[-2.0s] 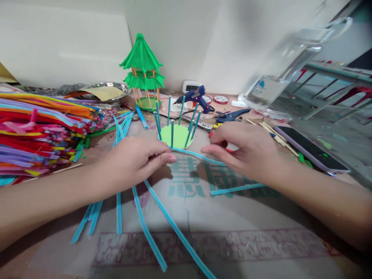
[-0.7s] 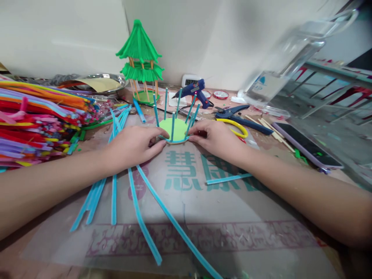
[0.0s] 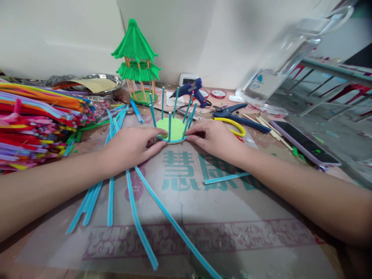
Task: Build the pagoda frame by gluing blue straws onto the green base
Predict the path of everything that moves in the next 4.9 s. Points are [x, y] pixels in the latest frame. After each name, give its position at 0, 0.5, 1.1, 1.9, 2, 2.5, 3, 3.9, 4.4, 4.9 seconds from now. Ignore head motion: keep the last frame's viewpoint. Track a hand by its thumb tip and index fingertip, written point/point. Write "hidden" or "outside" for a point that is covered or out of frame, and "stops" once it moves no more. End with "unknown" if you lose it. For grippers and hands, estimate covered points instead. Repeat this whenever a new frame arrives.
dark blue hot glue gun: [192, 88] [192, 88] [192, 88] [192, 89] [193, 89] [200, 80] [199, 95] [196, 147] [192, 150] [191, 148]
long light blue pipe cleaner: [180, 141] [204, 151] [195, 165] [195, 166] [195, 166] [195, 166] [194, 164] stops
left hand: [164, 143]/[164, 135] [164, 142]/[164, 138] [157, 141]/[155, 137] [154, 139]/[150, 144] stops
right hand: [186, 137]/[183, 137] [202, 123]/[197, 123] [200, 134]/[199, 129] [192, 102]/[196, 98] [189, 101]/[193, 100] [195, 97]/[192, 95] unknown

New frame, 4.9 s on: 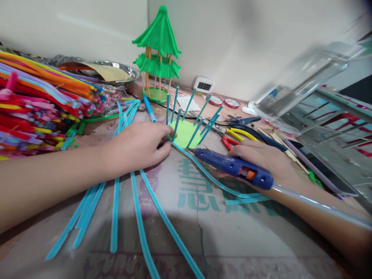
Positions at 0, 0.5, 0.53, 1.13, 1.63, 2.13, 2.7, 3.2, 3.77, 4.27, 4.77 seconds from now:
dark blue hot glue gun: [235, 167] [236, 166] [236, 166] [246, 163] [259, 68] [211, 92] [219, 83] [216, 90] stops
right hand: [222, 167]/[229, 165] [225, 167]/[227, 163] [224, 168]/[228, 163] [228, 175]/[235, 164] [244, 82]/[240, 86] [206, 102]/[208, 101] [202, 104]/[193, 104] [200, 104]/[194, 103] [232, 79]/[238, 82] [326, 104]/[320, 112] [353, 122]/[346, 122]

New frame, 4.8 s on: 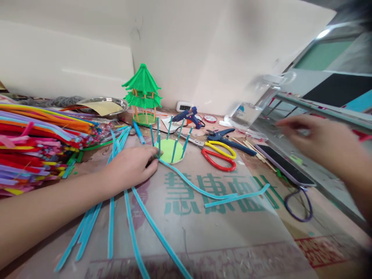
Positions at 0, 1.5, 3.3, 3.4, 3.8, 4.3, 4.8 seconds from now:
long light blue pipe cleaner: [194, 187] [193, 187] [193, 187] [193, 187] [188, 181] [180, 165] [180, 161]
left hand: [156, 160]/[152, 165] [181, 170]/[172, 173] [160, 137]/[153, 146] [156, 137]/[146, 148] [150, 157]/[152, 154] [152, 161]/[158, 156] [152, 161]/[156, 157]
right hand: [280, 132]/[277, 132] [191, 170]/[172, 162] unknown

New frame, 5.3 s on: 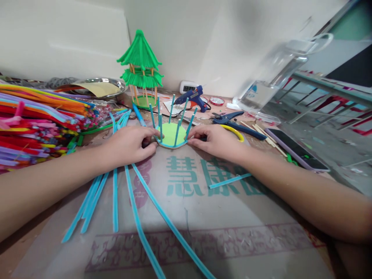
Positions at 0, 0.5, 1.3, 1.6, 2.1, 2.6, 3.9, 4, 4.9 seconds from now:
left hand: [154, 145]/[157, 141] [154, 142]/[155, 140] [165, 146]/[165, 143] [165, 145]/[165, 143] [163, 143]/[164, 140] [160, 142]/[161, 138] [157, 143]/[157, 142] [158, 143]/[158, 141] [166, 144]/[166, 141]

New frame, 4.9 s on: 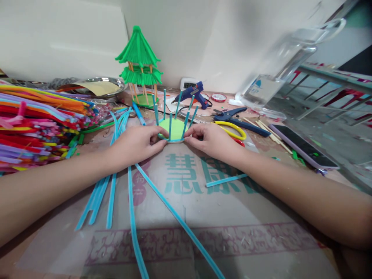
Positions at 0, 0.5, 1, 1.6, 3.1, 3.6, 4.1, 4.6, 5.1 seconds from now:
dark blue hot glue gun: [194, 92] [194, 92] [194, 92] [194, 92] [194, 92] [194, 92] [194, 93] [194, 87] [259, 102]
long light blue pipe cleaner: [180, 141] [179, 141] [179, 141] [179, 141] [183, 144] [195, 177] stops
round green base with blue posts: [173, 129] [172, 130] [171, 129] [171, 129] [173, 129] [176, 137] stops
left hand: [165, 141]/[166, 139] [163, 143]/[163, 142] [164, 144]/[163, 144] [162, 141]/[163, 137] [164, 144]/[166, 142] [158, 147]/[158, 151] [158, 146]/[158, 151] [158, 146]/[160, 150] [160, 147]/[161, 147]
right hand: [185, 140]/[186, 142] [185, 139]/[186, 142] [185, 140]/[186, 142] [185, 140]/[186, 142] [187, 150]/[189, 150] [214, 122]/[215, 126] [191, 105]/[196, 99] [190, 99]/[192, 99] [238, 118]/[235, 118]

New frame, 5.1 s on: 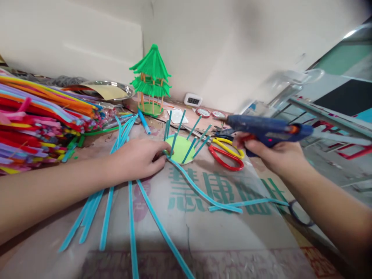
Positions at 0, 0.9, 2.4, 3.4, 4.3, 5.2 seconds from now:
dark blue hot glue gun: [264, 129] [224, 177] [226, 178] [236, 88] [200, 108] [200, 108]
long light blue pipe cleaner: [199, 191] [197, 189] [197, 188] [199, 192] [198, 192] [196, 168]
right hand: [243, 140]/[238, 139] [212, 186]/[219, 175] [212, 186]/[220, 175] [227, 96]/[224, 101] [225, 128]/[230, 141] [205, 169]/[203, 175]

